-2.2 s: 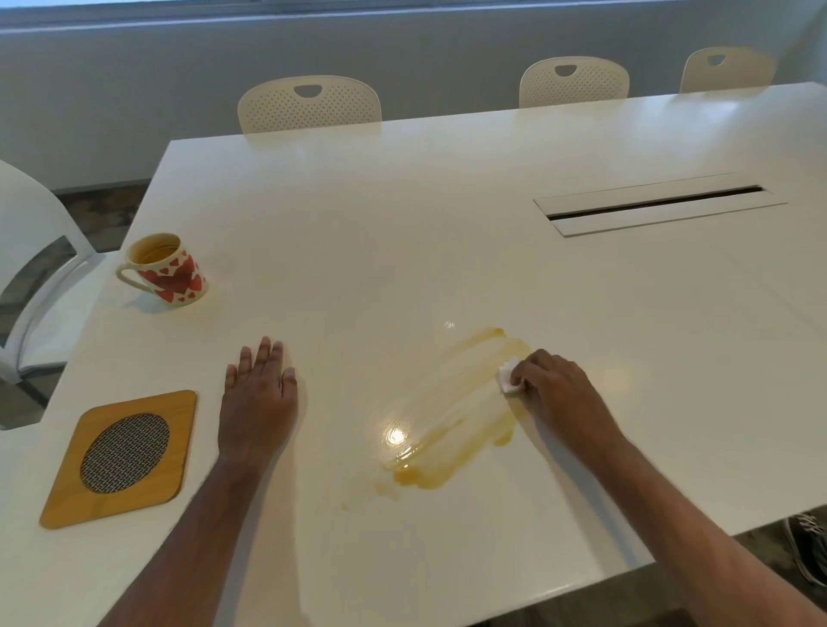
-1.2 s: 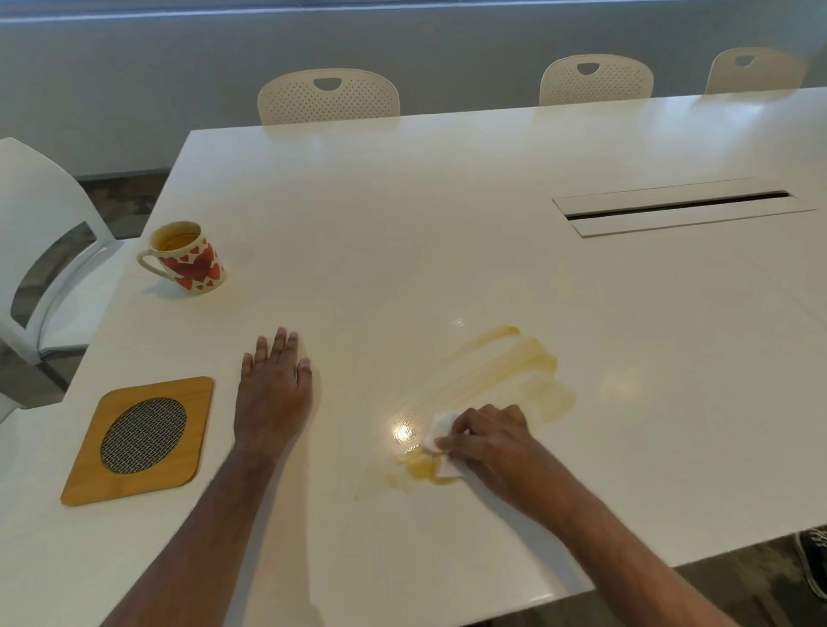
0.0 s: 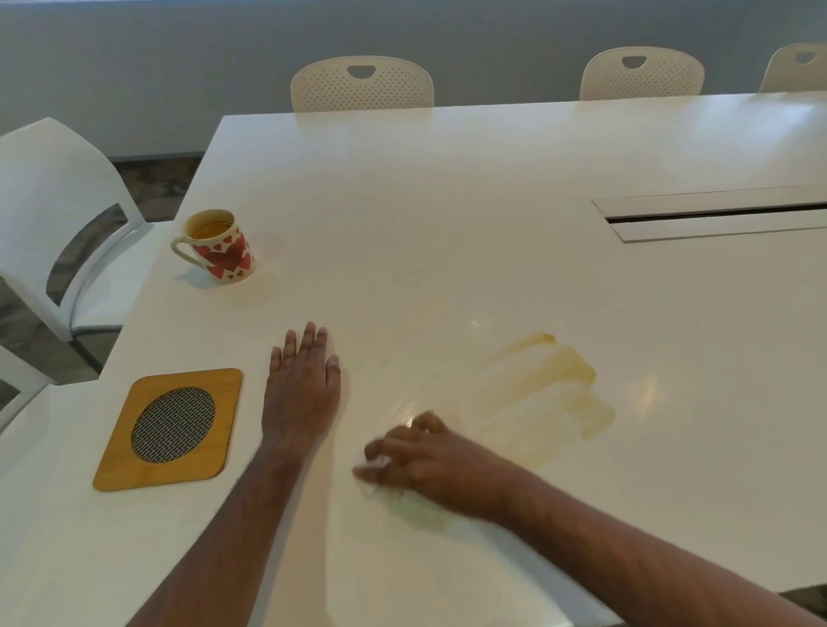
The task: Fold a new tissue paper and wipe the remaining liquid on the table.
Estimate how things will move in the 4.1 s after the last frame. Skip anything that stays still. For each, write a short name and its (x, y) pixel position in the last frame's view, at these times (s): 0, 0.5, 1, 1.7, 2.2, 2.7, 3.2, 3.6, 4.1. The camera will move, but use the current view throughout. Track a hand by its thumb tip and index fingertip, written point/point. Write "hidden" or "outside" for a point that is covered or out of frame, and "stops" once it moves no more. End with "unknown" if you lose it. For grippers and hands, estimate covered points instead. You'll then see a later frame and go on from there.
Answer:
folded white tissue paper: (371, 478) (382, 397) (383, 376) (360, 505) (410, 367) (417, 511) (418, 465) (464, 457) (428, 506)
right hand: (397, 471)/(361, 464) (398, 399)/(380, 397) (394, 379)/(382, 382) (387, 493)/(356, 492) (436, 369)/(413, 365) (433, 493)/(404, 497) (438, 470)/(419, 462) (477, 462)/(464, 466) (453, 515)/(426, 508)

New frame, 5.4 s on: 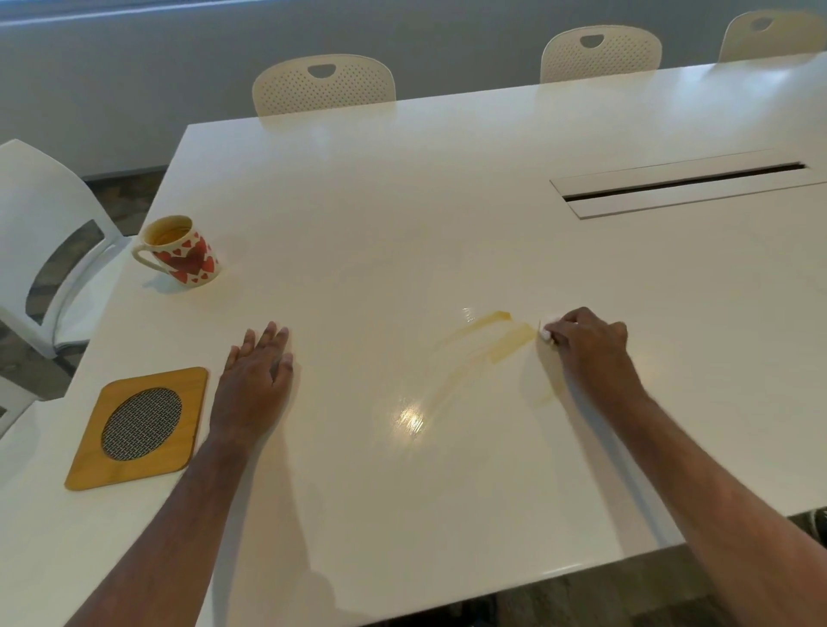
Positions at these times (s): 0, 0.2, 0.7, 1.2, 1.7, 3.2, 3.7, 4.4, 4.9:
folded white tissue paper: (547, 334) (483, 339) (413, 374) (467, 314) (354, 395) (487, 315) (388, 438) (454, 432) (571, 351)
right hand: (559, 342)/(546, 338) (492, 349)/(482, 350) (427, 385)/(412, 391) (475, 324)/(466, 321) (365, 397)/(355, 404) (501, 318)/(491, 310) (408, 442)/(393, 434) (482, 441)/(457, 423) (589, 358)/(576, 346)

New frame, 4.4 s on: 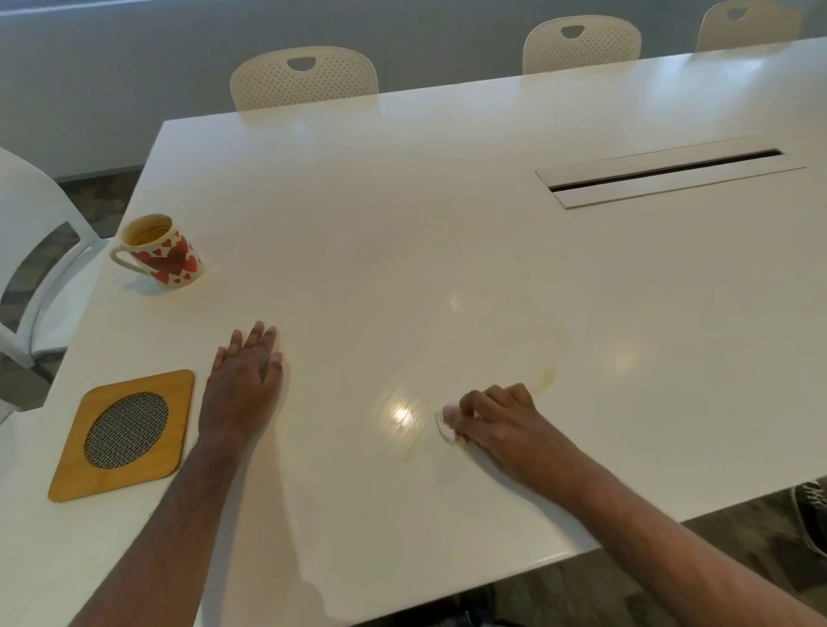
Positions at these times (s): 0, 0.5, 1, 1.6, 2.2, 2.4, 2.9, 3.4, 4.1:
folded white tissue paper: (448, 425) (561, 341) (520, 365) (459, 384) (457, 312) (422, 351) (468, 275) (392, 352) (338, 410)
right hand: (477, 433)/(451, 416) (580, 346)/(566, 335) (533, 371)/(517, 359) (478, 383)/(461, 385) (463, 322)/(453, 312) (437, 354)/(423, 356) (476, 277)/(473, 278) (398, 351)/(386, 346) (353, 404)/(336, 401)

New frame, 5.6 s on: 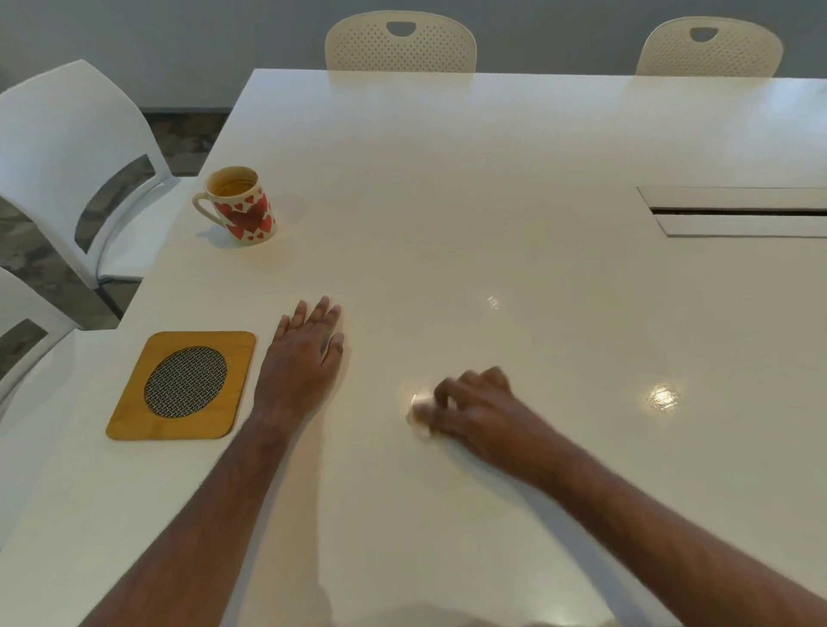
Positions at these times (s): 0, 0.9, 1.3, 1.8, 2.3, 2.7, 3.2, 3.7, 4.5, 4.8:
folded white tissue paper: (421, 415) (460, 540) (555, 403) (594, 455) (539, 403) (433, 427) (404, 438) (359, 374) (472, 305) (394, 391)
right hand: (437, 423)/(419, 414) (476, 537)/(449, 522) (574, 408)/(551, 390) (609, 460)/(583, 438) (543, 408)/(533, 398) (444, 430)/(427, 422) (415, 431)/(402, 428) (373, 373)/(363, 364) (484, 313)/(481, 310) (417, 394)/(408, 387)

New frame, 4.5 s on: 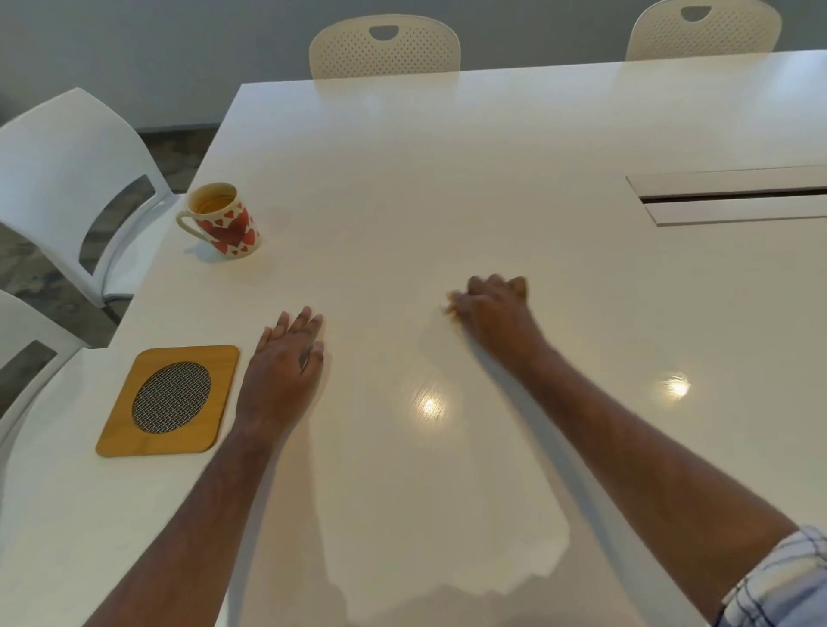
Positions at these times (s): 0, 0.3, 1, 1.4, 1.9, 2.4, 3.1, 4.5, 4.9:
folded white tissue paper: (454, 306) (374, 397) (531, 340) (418, 434) (640, 337) (612, 454) (367, 496) (459, 496) (416, 482)
left hand: (315, 346)/(317, 315) (315, 346)/(318, 317) (316, 346)/(319, 316) (316, 345)/(318, 317) (315, 344)/(317, 316) (316, 346)/(318, 317) (316, 347)/(318, 318) (313, 353)/(315, 323) (302, 401)/(299, 369)
right hand: (466, 315)/(463, 312) (397, 400)/(389, 393) (537, 345)/(539, 344) (435, 437)/(425, 426) (653, 340)/(639, 331) (633, 467)/(619, 443) (385, 492)/(372, 481) (468, 499)/(458, 484) (423, 479)/(423, 474)

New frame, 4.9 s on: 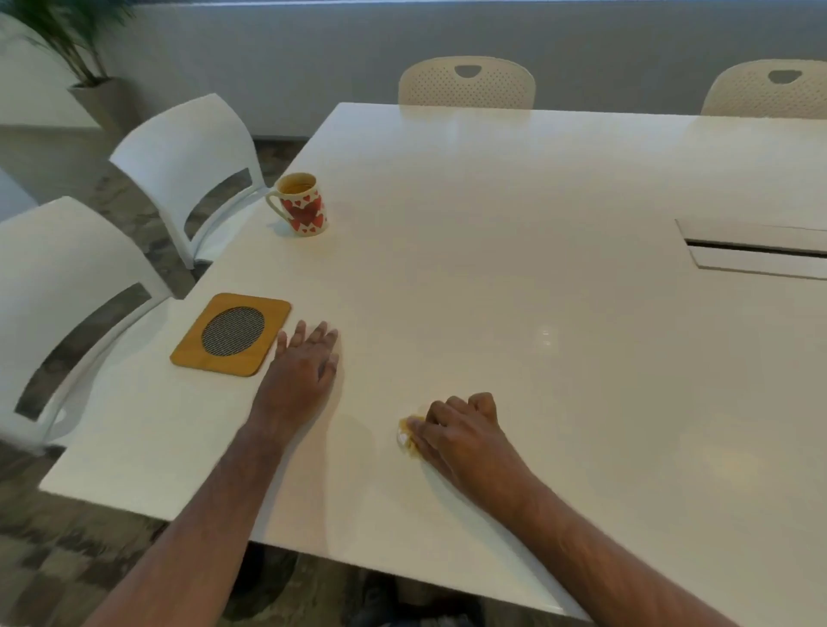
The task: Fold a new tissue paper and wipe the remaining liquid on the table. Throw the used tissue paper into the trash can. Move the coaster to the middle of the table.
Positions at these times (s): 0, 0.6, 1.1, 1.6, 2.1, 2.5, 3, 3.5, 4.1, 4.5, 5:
folded white tissue paper: (408, 437) (369, 379) (236, 370) (51, 421) outside hidden hidden hidden hidden hidden hidden
left hand: (329, 355)/(332, 330) (257, 396)/(259, 362) (100, 419)/(109, 383) outside outside outside outside outside (121, 343)/(115, 319) (169, 335)/(162, 314) (181, 320)/(177, 309)
right hand: (415, 435)/(416, 433) (375, 373)/(376, 376) (237, 370)/(235, 366) (51, 420)/(51, 414) outside outside outside (33, 393)/(50, 387) (166, 354)/(171, 346) (223, 343)/(243, 316) (198, 318)/(255, 305)

